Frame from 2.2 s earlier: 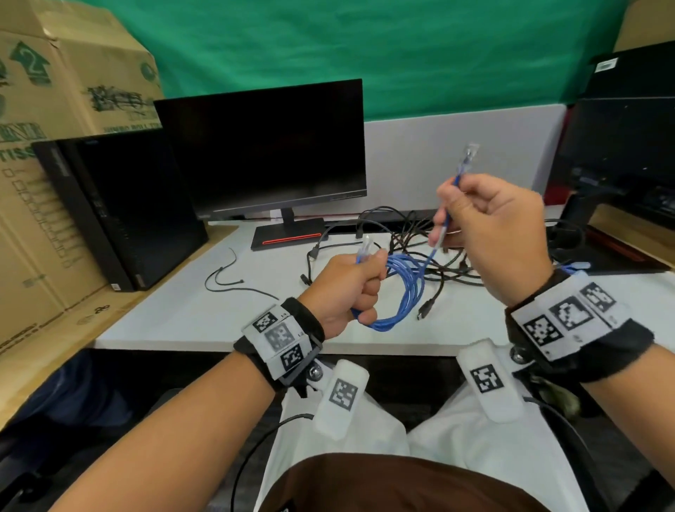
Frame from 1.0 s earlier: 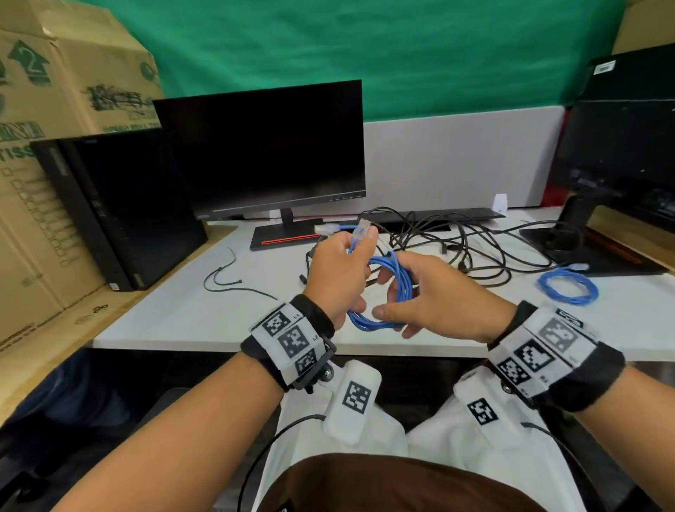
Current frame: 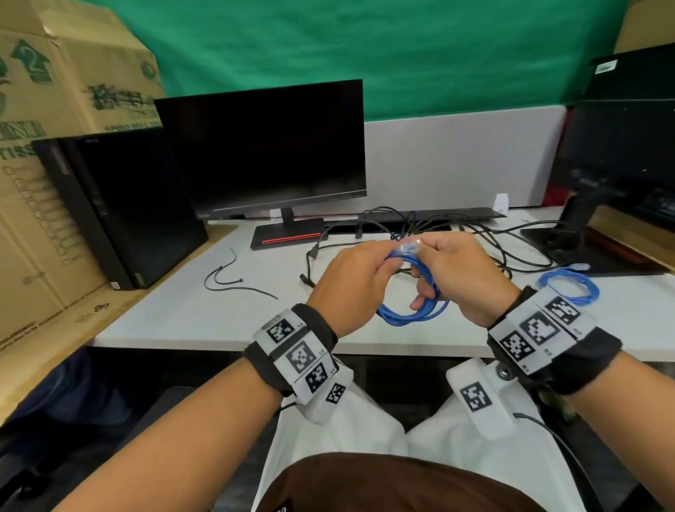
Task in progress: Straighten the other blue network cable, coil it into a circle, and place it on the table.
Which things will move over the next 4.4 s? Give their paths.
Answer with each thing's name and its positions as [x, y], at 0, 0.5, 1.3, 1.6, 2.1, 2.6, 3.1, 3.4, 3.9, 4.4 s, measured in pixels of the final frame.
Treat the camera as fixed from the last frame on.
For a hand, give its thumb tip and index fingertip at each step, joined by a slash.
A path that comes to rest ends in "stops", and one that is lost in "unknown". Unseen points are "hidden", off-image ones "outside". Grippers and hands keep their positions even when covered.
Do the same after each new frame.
blue network cable: [409, 288] [403, 287] [401, 267] [386, 269] [372, 270] [385, 250] [391, 295] [402, 300] [414, 291] [462, 291]
left hand: [394, 256]/[402, 259] [386, 262]/[384, 266] [372, 213]/[398, 228] [362, 231]/[372, 244] [362, 218]/[382, 228] [370, 233]/[380, 237] [398, 237]/[386, 256] [403, 236]/[399, 268] [391, 277]/[387, 297] [442, 281]/[439, 294]
right hand: [411, 244]/[390, 254] [402, 263]/[393, 272] [401, 246]/[399, 262] [393, 240]/[390, 243] [393, 242]/[375, 255] [397, 252]/[398, 249] [400, 297]/[396, 300] [411, 284]/[429, 310] [426, 285]/[442, 302] [477, 284]/[477, 280]

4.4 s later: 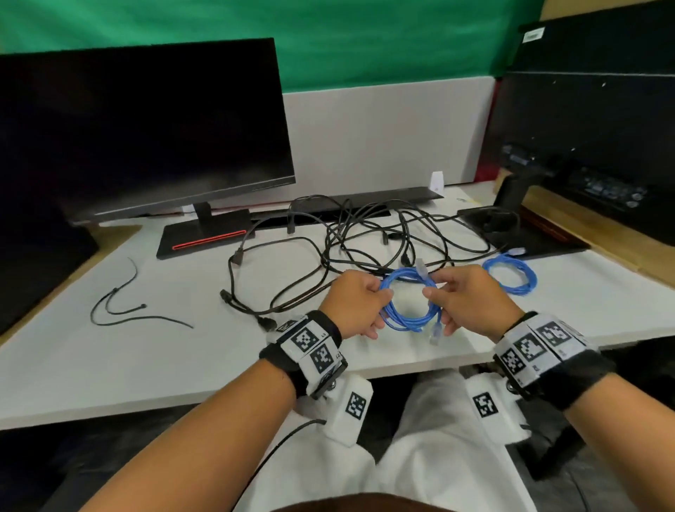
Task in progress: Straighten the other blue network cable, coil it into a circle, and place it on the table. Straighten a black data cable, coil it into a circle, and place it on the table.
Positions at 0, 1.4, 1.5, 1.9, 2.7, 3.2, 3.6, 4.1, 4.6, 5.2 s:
blue network cable: [409, 299] [468, 292] stops
thick black data cable: [374, 239] [333, 183] [326, 148] [299, 48] [322, 237] [341, 329] [332, 348] [336, 356] [382, 359] [345, 346]
left hand: [387, 291]/[384, 307] [324, 221]/[327, 226] [317, 208]/[321, 215] [284, 113]/[289, 141] [334, 215]/[283, 101] [305, 284]/[297, 283] [280, 268]/[303, 263] [304, 289]/[333, 277] [353, 294]/[357, 284] [305, 281]/[323, 291]
right hand: [424, 289]/[424, 287] [371, 170]/[373, 174] [375, 134]/[377, 139] [353, 52]/[376, 52] [402, 325]/[409, 281] [401, 293]/[432, 300] [398, 303]/[400, 323] [380, 276]/[397, 267] [367, 366]/[375, 373] [426, 252]/[406, 260]

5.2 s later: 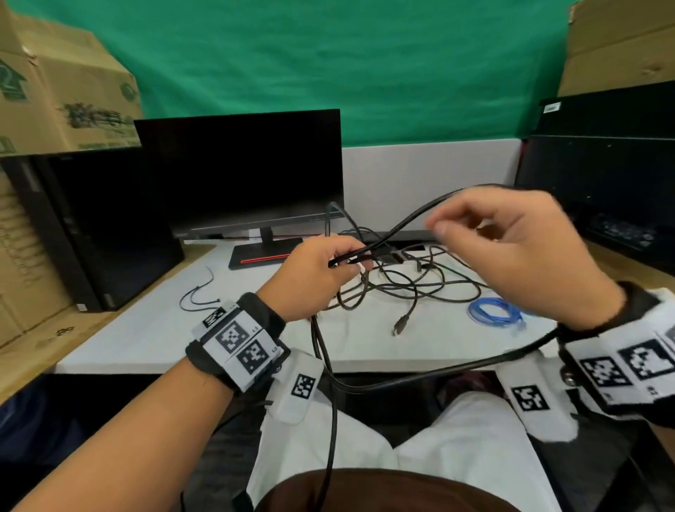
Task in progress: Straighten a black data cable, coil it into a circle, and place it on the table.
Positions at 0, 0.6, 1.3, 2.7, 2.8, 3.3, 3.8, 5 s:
thick black data cable: [390, 264] [382, 307] [388, 312] [398, 254] [391, 253] [383, 260] [380, 254] [372, 279]
left hand: [360, 261]/[372, 265] [355, 285]/[388, 268] [390, 331]/[420, 287] [232, 174]/[250, 196] [201, 170]/[222, 188] [243, 176]/[261, 175] [392, 281]/[389, 302] [306, 237]/[260, 245]
right hand: [439, 226]/[427, 229] [392, 315]/[391, 313] [396, 256]/[402, 275] [433, 241]/[438, 258] [435, 246]/[439, 262] [398, 285]/[415, 280] [402, 255]/[427, 250] [427, 226]/[415, 277]

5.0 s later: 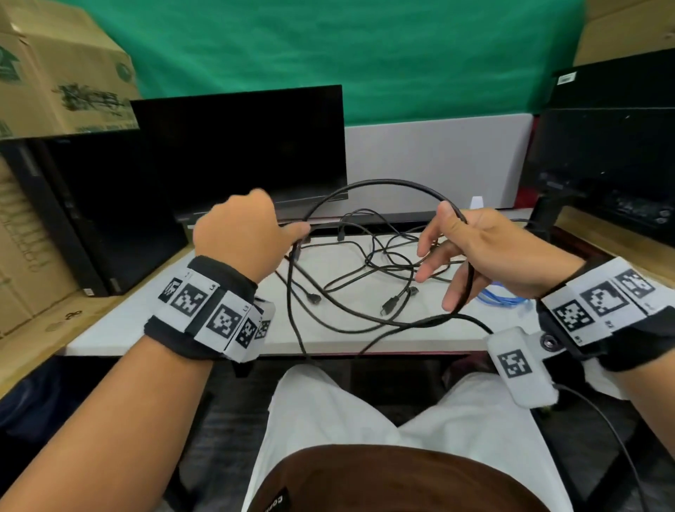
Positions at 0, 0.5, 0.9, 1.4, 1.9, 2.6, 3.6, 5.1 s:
thick black data cable: [374, 259] [371, 252] [393, 259] [414, 275] [403, 276] [414, 289] [428, 299] [327, 302]
left hand: [307, 217]/[259, 225] [421, 324]/[418, 328] [327, 150]/[312, 196] [341, 227]/[322, 211] [316, 161]/[311, 197] [320, 200]/[286, 242] [380, 280]/[386, 230] [335, 177]/[354, 224]
right hand: [432, 201]/[419, 255] [437, 184]/[426, 236] [454, 208]/[460, 241] [476, 158]/[471, 195] [474, 201]/[472, 228] [458, 237]/[448, 260] [419, 244]/[404, 255] [375, 361]/[373, 360]

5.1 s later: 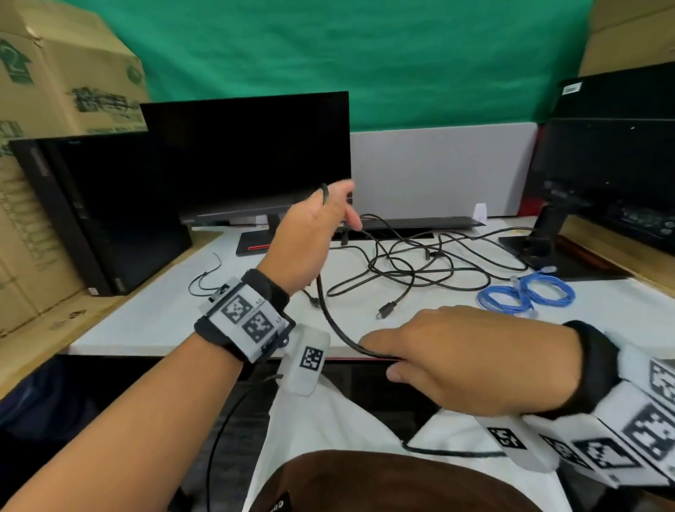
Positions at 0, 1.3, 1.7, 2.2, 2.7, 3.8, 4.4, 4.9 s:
thick black data cable: [332, 306] [409, 265] [416, 271] [332, 261] [411, 217] [404, 238] [352, 245] [361, 242]
left hand: [343, 182]/[361, 230] [406, 209]/[413, 252] [396, 179]/[397, 272] [344, 202]/[361, 213] [398, 212]/[355, 276] [380, 189]/[394, 223] [372, 197]/[389, 170] [361, 214]/[327, 264]
right hand: [380, 366]/[378, 365] [424, 209]/[403, 227] [409, 219]/[385, 240] [365, 327]/[359, 329] [468, 164]/[449, 183] [431, 203]/[408, 184] [369, 344]/[363, 332] [428, 229]/[429, 254]

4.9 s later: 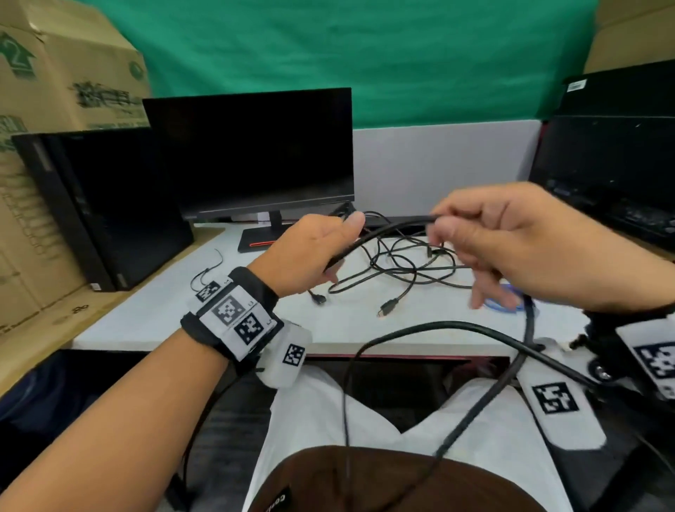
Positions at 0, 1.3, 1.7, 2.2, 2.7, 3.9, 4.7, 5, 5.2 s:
thick black data cable: [364, 238] [383, 236] [362, 218] [350, 262] [363, 261] [345, 240] [375, 244] [363, 248] [355, 248]
left hand: [364, 210]/[330, 260] [418, 234]/[424, 230] [369, 183]/[401, 225] [368, 223]/[363, 286] [370, 268]/[367, 286] [338, 183]/[343, 216] [407, 243]/[387, 241] [396, 248]/[373, 262] [387, 249]/[358, 259]
right hand: [431, 225]/[433, 250] [406, 227]/[384, 207] [377, 298]/[359, 274] [393, 269]/[409, 285] [410, 234]/[387, 211] [378, 281]/[378, 277] [370, 326]/[372, 327] [366, 274]/[412, 296] [400, 375]/[400, 380]

